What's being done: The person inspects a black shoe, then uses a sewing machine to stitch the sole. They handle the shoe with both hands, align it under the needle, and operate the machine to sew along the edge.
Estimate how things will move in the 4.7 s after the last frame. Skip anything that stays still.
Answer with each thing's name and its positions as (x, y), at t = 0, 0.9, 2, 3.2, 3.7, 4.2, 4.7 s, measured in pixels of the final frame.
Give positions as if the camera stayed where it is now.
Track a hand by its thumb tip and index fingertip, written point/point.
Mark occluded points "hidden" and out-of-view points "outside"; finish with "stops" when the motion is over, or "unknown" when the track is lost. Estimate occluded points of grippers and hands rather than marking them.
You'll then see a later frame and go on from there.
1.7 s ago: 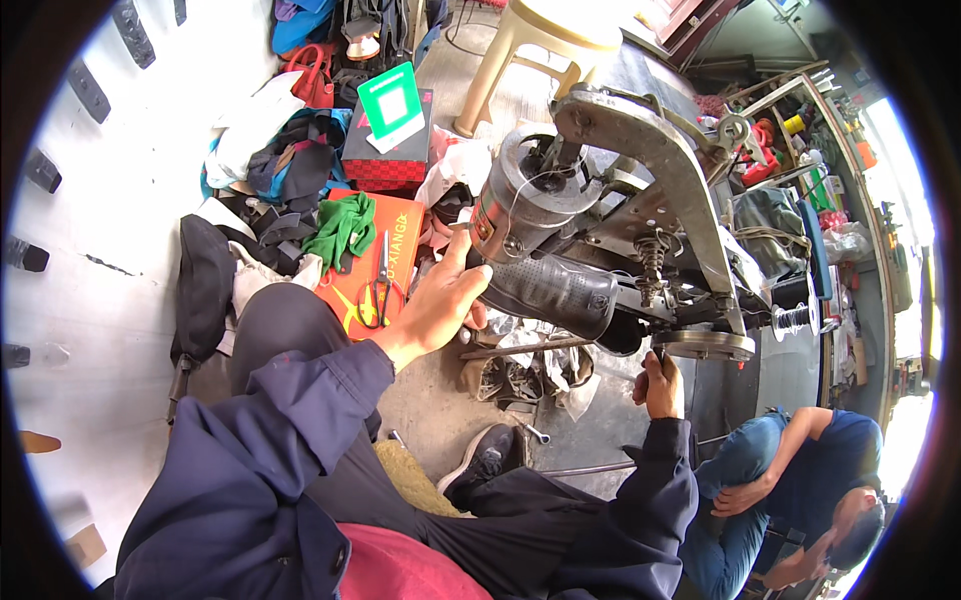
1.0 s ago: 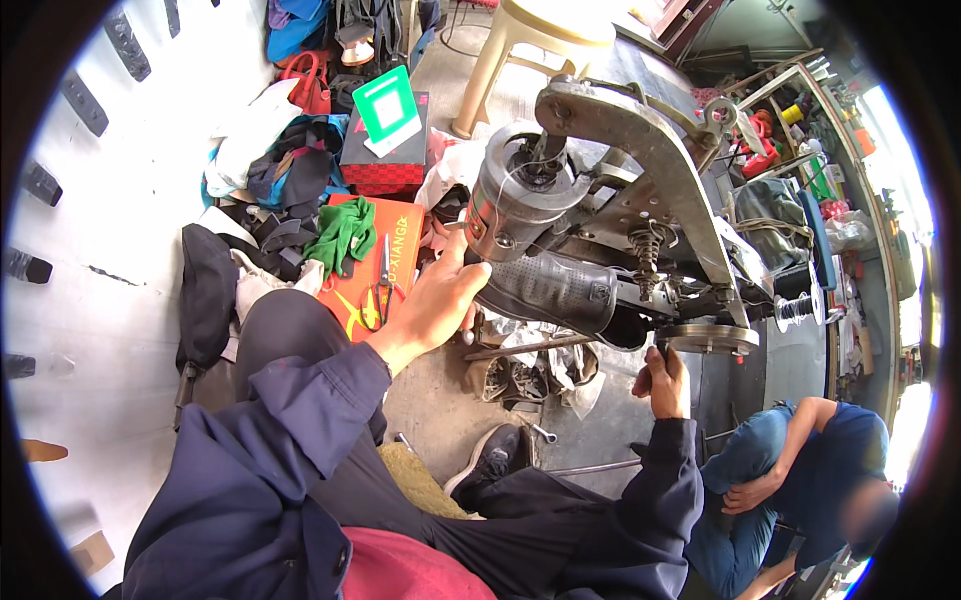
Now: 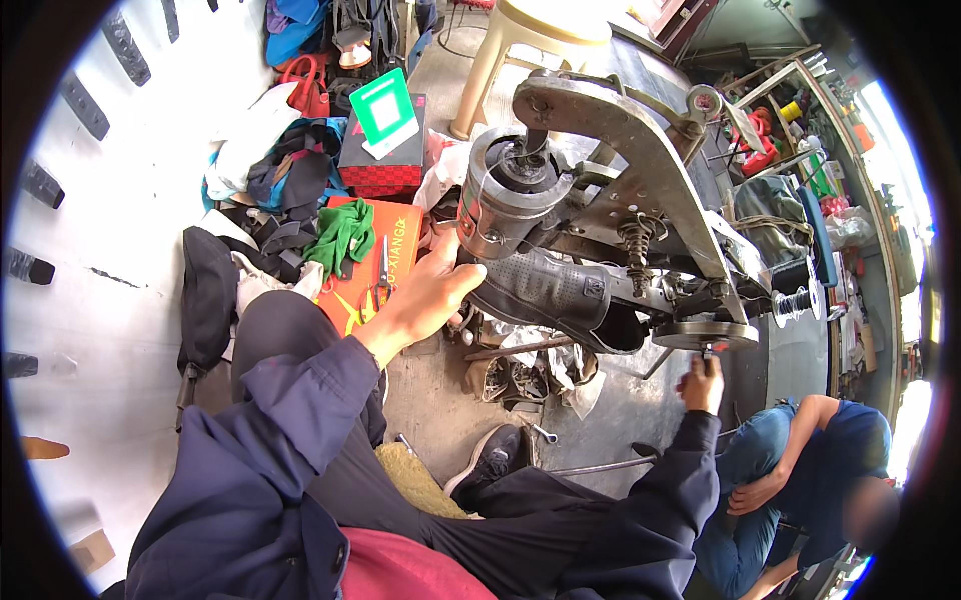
black leather shoe: (548, 294) (545, 296) (499, 296) (479, 268) stops
left hand: (482, 269)/(484, 248) (480, 266)/(481, 233) (502, 263)/(485, 226) (499, 314)/(507, 308) (506, 298)/(516, 290) (497, 310)/(503, 299) (466, 264)/(458, 251)
right hand: (695, 350)/(691, 359) (717, 344)/(701, 353) (581, 327)/(574, 323) (526, 298)/(521, 297) (522, 305)/(520, 313) (532, 290)/(526, 327) (613, 287)/(606, 276)

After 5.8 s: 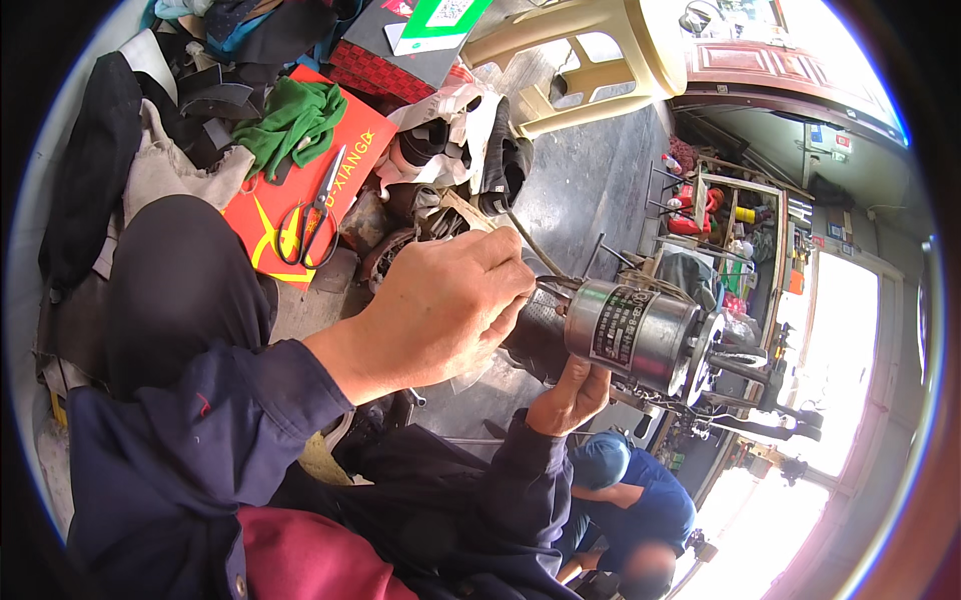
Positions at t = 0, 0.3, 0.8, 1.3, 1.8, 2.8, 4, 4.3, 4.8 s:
black leather shoe: (538, 337) (538, 337) (538, 337) (538, 337) (529, 306) (533, 325) (527, 329) stops
sewing machine crank wheel: (629, 404) (629, 404) (629, 404) (629, 404) (629, 404) (605, 379) (607, 383) (598, 373) (600, 373)
left hand: (513, 297)/(517, 291) (512, 297)/(517, 291) (517, 301)/(520, 292) (515, 299)/(525, 290) (509, 316)/(527, 308) (477, 272)/(468, 268) (481, 287)/(491, 211) (485, 282)/(489, 237) (486, 280)/(490, 249)
right hand: (587, 351)/(589, 326) (586, 350)/(589, 325) (570, 344)/(578, 319) (535, 312)/(543, 290) (516, 340)/(526, 327) (631, 404)/(628, 404) (630, 402)/(619, 403) (567, 373)/(560, 378) (593, 385)/(588, 386)

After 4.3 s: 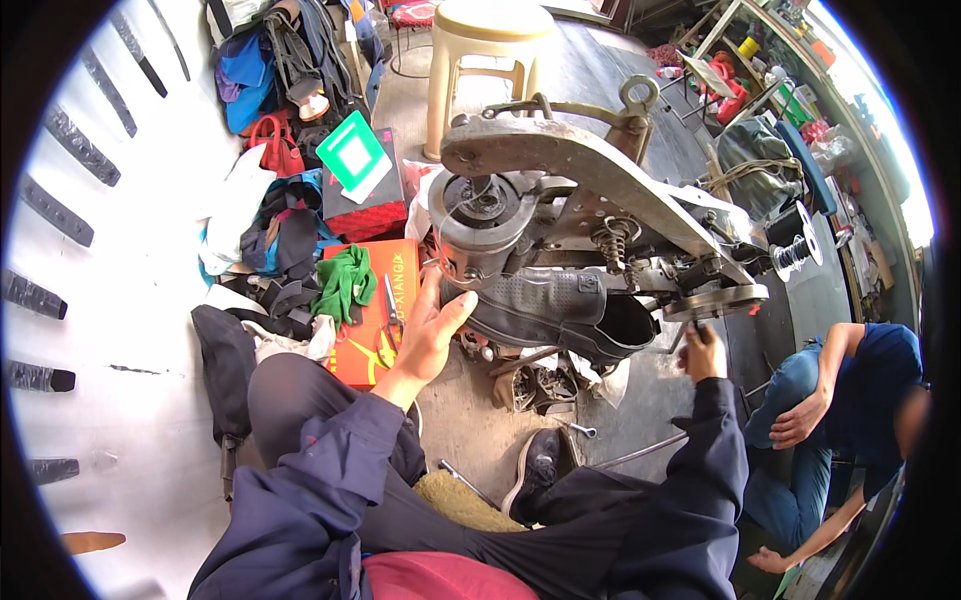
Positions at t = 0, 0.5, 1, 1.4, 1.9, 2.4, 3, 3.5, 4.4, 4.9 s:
sewing machine crank wheel: (715, 301) (716, 301) (716, 301) (714, 303) (714, 301) (714, 302) (715, 303) (720, 301) (638, 318) (724, 302)
left hand: (468, 294)/(467, 264) (464, 292)/(471, 271) (458, 289)/(472, 269) (456, 286)/(471, 269) (455, 283)/(472, 265) (456, 279)/(471, 261) (456, 274)/(472, 261) (462, 271)/(469, 248) (474, 271)/(482, 253) (461, 273)/(477, 251)
right hand: (690, 324)/(688, 333) (721, 317)/(719, 322) (739, 312)/(735, 319) (742, 311)/(738, 316) (733, 315)/(727, 321) (712, 320)/(707, 330) (710, 320)/(705, 326) (688, 330)/(689, 339) (460, 352)/(499, 278) (690, 342)/(694, 344)

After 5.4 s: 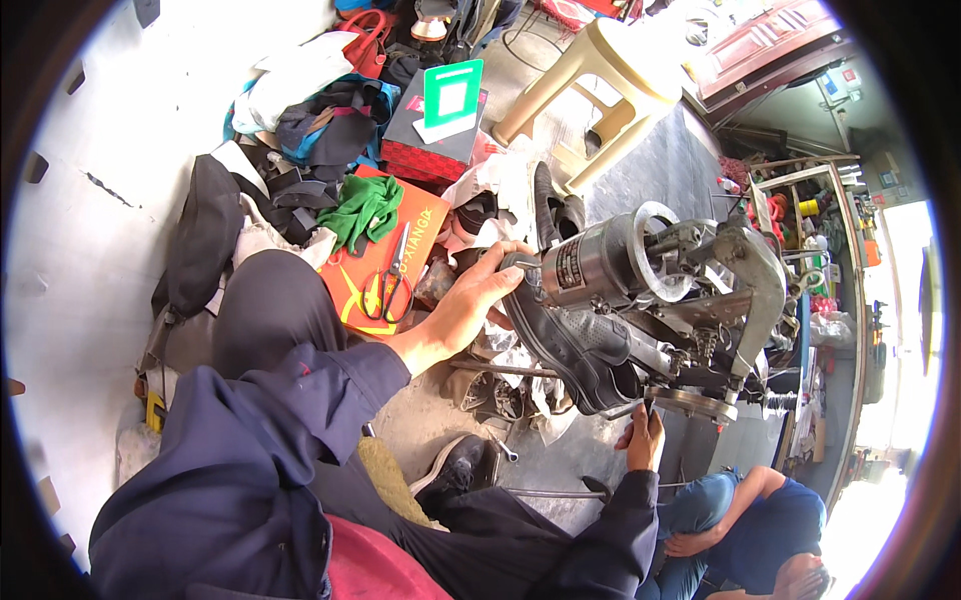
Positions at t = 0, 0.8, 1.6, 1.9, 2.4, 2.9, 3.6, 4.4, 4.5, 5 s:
left hand: (517, 268)/(533, 257) (520, 279)/(532, 264) (518, 302)/(529, 277) (533, 317)/(538, 251) (534, 321)/(534, 251) (532, 320)/(531, 259) (532, 317)/(529, 260) (517, 314)/(526, 259) stops
right hand: (643, 404)/(636, 419) (682, 411)/(672, 420) (637, 400)/(633, 407) (639, 398)/(632, 406) (679, 414)/(676, 417) (702, 417)/(699, 421) (672, 412)/(671, 414) (653, 407)/(649, 411) (658, 407)/(654, 410) (641, 403)/(638, 408)

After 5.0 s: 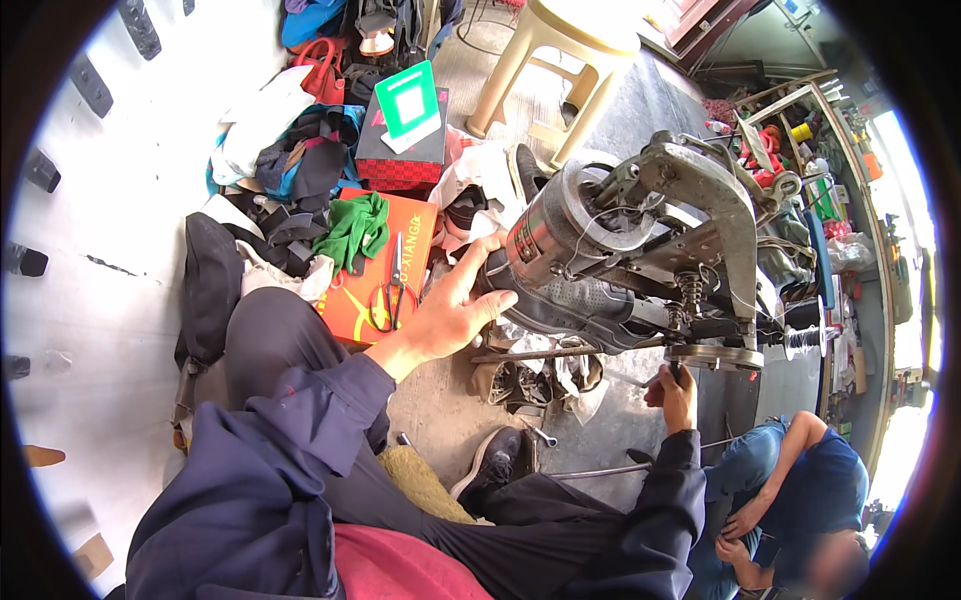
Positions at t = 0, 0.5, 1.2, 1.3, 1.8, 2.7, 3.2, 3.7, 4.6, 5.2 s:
left hand: (513, 297)/(506, 238) (512, 302)/(513, 242) (506, 304)/(505, 239) (507, 303)/(506, 239) (511, 306)/(499, 231) (484, 262)/(516, 246) (501, 272)/(518, 251) (509, 279)/(526, 253) (508, 285)/(523, 249) (509, 286)/(521, 243)
right hand: (667, 365)/(665, 371) (716, 371)/(715, 373) (686, 369)/(684, 371) (665, 367)/(663, 371) (680, 370)/(680, 373) (658, 366)/(655, 373) (718, 369)/(714, 369) (688, 370)/(685, 373) stops

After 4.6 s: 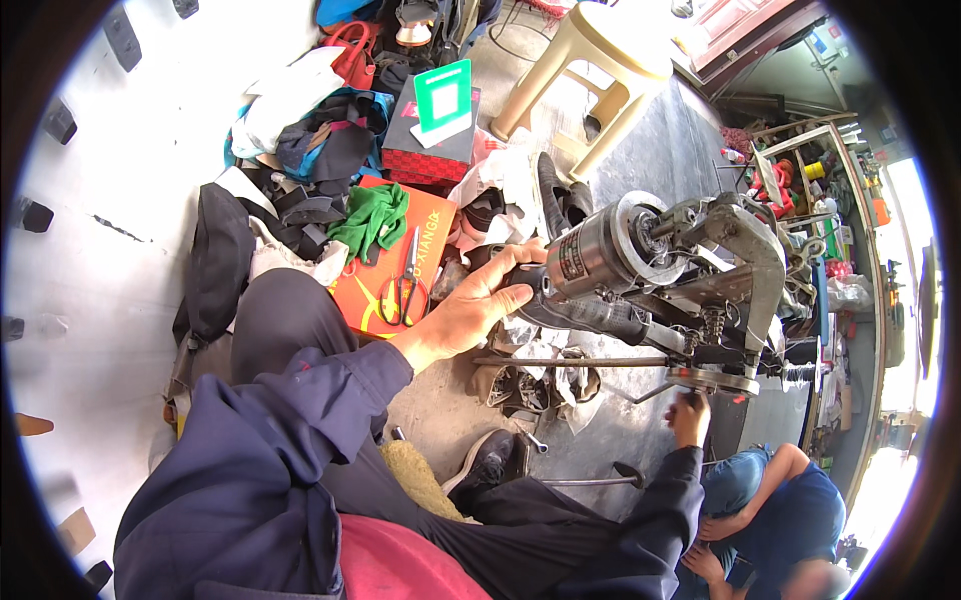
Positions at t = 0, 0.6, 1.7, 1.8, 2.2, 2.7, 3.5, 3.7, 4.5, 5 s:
black leather shoe: (589, 312) (590, 313) (593, 320) (592, 316) (589, 315) (576, 312) (578, 315) (577, 311) (578, 305) (559, 293)
sewing machine crank wheel: (713, 381) (712, 379) (709, 379) (709, 379) (709, 378) (727, 383) (718, 380) (712, 376) (694, 364) (723, 385)
left hand: (531, 294)/(548, 260) (532, 294)/(547, 253) (539, 296)/(543, 234) (554, 306)/(541, 223) (523, 275)/(525, 228) (504, 282)/(524, 258) (507, 281)/(529, 255) (505, 280)/(529, 255) (513, 278)/(531, 248) (509, 273)/(533, 254)
right hand: (683, 391)/(683, 393) (678, 392)/(679, 395) (649, 381)/(645, 386) (648, 382)/(645, 385) (647, 381)/(644, 384) (650, 384)/(659, 387) (682, 391)/(662, 415) (707, 394)/(674, 409) (636, 377)/(642, 390) (562, 317)/(584, 311)

